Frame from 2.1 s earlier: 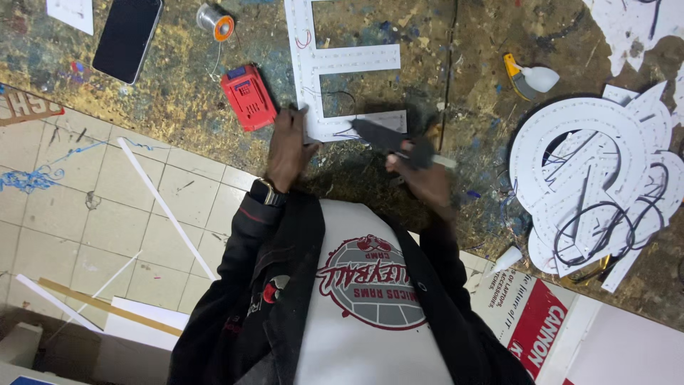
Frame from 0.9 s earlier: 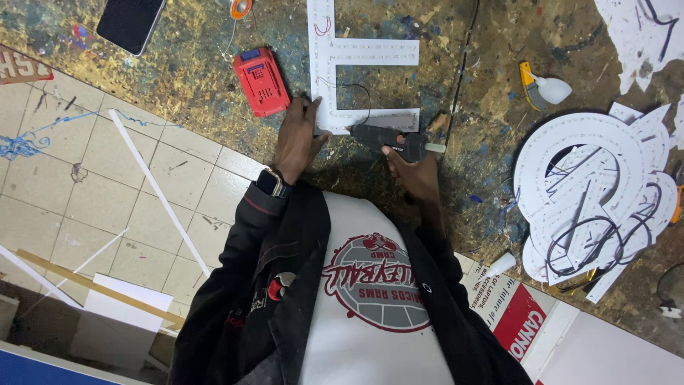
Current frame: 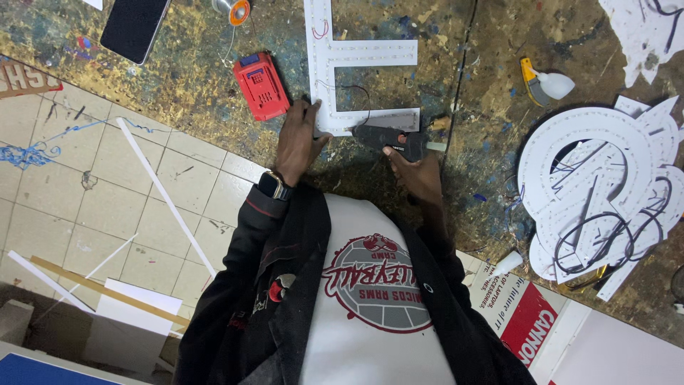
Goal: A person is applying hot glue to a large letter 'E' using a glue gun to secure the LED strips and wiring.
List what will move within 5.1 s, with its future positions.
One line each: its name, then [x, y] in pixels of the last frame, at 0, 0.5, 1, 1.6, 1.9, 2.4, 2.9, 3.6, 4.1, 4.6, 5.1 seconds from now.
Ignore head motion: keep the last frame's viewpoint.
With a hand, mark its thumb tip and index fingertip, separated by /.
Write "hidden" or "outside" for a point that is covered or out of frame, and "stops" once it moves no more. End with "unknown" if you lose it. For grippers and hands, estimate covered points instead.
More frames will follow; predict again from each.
black hot glue gun: [391, 140] [392, 140] [389, 142] [392, 140] [393, 139] [390, 142] [374, 132] [379, 120] [382, 122] [366, 101] [365, 100]
right hand: [388, 152]/[392, 162] [388, 148]/[392, 159] [388, 146]/[391, 157] [388, 146]/[392, 158] [386, 145]/[391, 157] [389, 149]/[388, 161] [371, 141]/[377, 136] [375, 126]/[384, 118] [379, 132]/[377, 124] [364, 113]/[369, 108] [364, 109]/[366, 102]

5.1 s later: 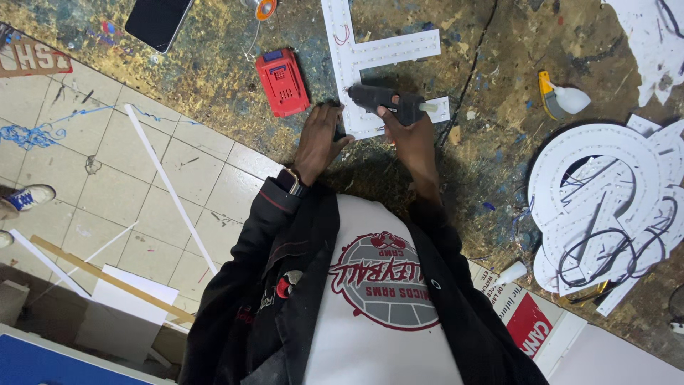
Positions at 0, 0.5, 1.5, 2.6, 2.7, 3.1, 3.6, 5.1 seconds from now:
black hot glue gun: [387, 102] [405, 106] [454, 143] [456, 143] [456, 144] [461, 141] [484, 141] [474, 134]
left hand: [354, 143]/[344, 111] [352, 140]/[343, 111] [389, 109]/[390, 104] [366, 136]/[374, 118] [363, 134]/[369, 119] [364, 133]/[354, 132] [353, 133]/[347, 131] [355, 134]/[344, 135]
right hand: [386, 110]/[387, 104] [405, 118]/[411, 108] [452, 152]/[459, 150] [455, 148]/[460, 149] [455, 148]/[460, 149] [461, 146]/[464, 147] [484, 145]/[479, 149] [473, 142]/[471, 146]

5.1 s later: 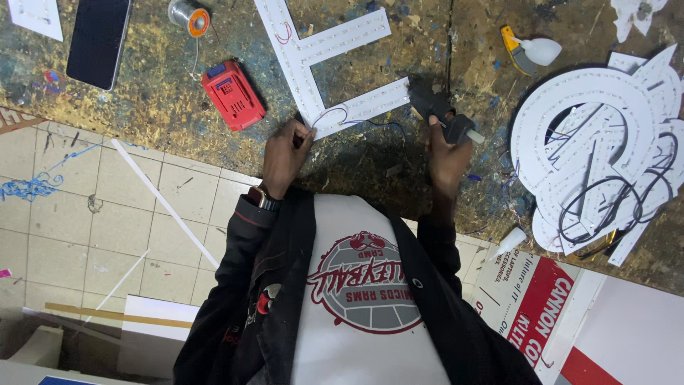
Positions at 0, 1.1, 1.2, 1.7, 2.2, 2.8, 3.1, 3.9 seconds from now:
black hot glue gun: [438, 109] [439, 107] [440, 106] [439, 107] [405, 101] [392, 103] [395, 111] [392, 112]
white letter E with LED strips: [331, 43] [331, 41] [330, 41] [332, 41] [330, 50] [355, 49] [358, 44] [361, 39]
left hand: [315, 132]/[306, 136] [315, 132]/[306, 135] [315, 132]/[307, 135] [316, 132]/[307, 134] [312, 127]/[305, 132] [378, 171]/[369, 165] [355, 145]/[338, 143] [345, 141]/[335, 99]
right hand: [438, 118]/[438, 121] [438, 113]/[445, 123] [438, 117]/[444, 126] [438, 115]/[436, 128] [408, 115]/[425, 104] [393, 116]/[396, 110] [399, 121]/[399, 120] [396, 121]/[399, 118]

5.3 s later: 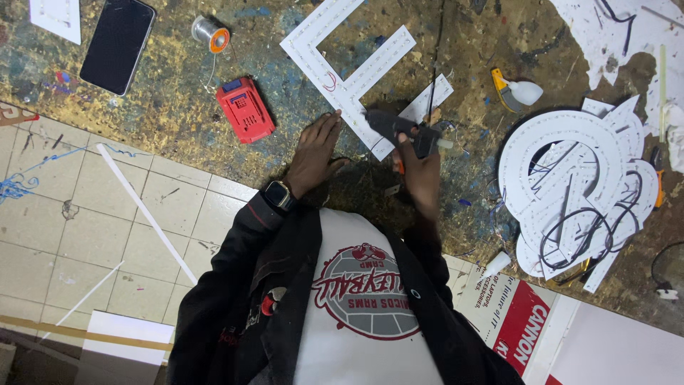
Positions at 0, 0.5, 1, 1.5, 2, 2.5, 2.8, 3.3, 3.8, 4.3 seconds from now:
black hot glue gun: [402, 129] [396, 125] [386, 124] [387, 119] [367, 98] [365, 99] [363, 99] [364, 101] [371, 97] [368, 87]
right hand: [402, 132]/[391, 156] [396, 131]/[398, 124] [385, 131]/[378, 155] [389, 125]/[384, 125] [370, 112]/[371, 106] [367, 106]/[367, 104] [366, 108]/[363, 116] [365, 106]/[366, 102] [373, 102]/[381, 92] [372, 102]/[372, 95]

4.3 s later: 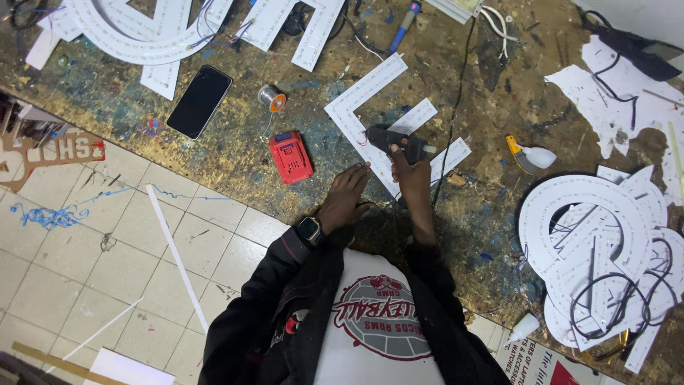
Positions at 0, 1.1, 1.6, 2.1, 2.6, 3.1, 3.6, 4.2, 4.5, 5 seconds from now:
black hot glue gun: [395, 142] [396, 140] [428, 162] [416, 158] [417, 158] [417, 162] [416, 162] [409, 166] [410, 164] [460, 167]
white letter E with LED strips: [401, 129] [401, 128] [406, 131] [400, 129] [400, 131] [399, 129] [400, 128] [401, 128] [402, 128] [425, 163]
left hand: [374, 204]/[370, 171] [374, 203]/[371, 171] [383, 205]/[379, 169] [373, 206]/[372, 170] [372, 205]/[371, 172] [373, 204]/[371, 170] [373, 203]/[372, 169] [372, 211]/[375, 173] [371, 216]/[377, 176] [395, 237]/[404, 215]
right hand: [399, 154]/[399, 149] [400, 152]/[396, 154] [425, 174]/[432, 166] [418, 162]/[422, 158] [417, 162]/[413, 166] [420, 171]/[424, 165] [422, 175]/[423, 170] [409, 170]/[412, 166] [409, 168]/[413, 164] [469, 165]/[462, 172]

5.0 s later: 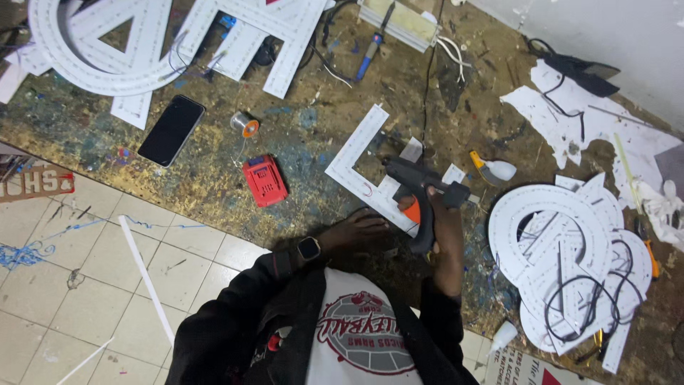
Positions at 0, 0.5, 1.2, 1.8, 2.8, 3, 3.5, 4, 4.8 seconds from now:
black hot glue gun: [423, 182] [372, 189] [372, 187] [375, 175] [384, 175] [382, 174] [387, 157] [387, 149] [395, 158]
left hand: [369, 254]/[377, 231] [342, 199]/[331, 167] stops
right hand: [430, 180]/[426, 186] [375, 193]/[374, 190] [373, 191]/[369, 205] [374, 183]/[372, 201] [388, 183]/[388, 181] [392, 189]/[394, 186] [389, 162]/[385, 174] [391, 156]/[390, 157] [397, 160]/[389, 172]

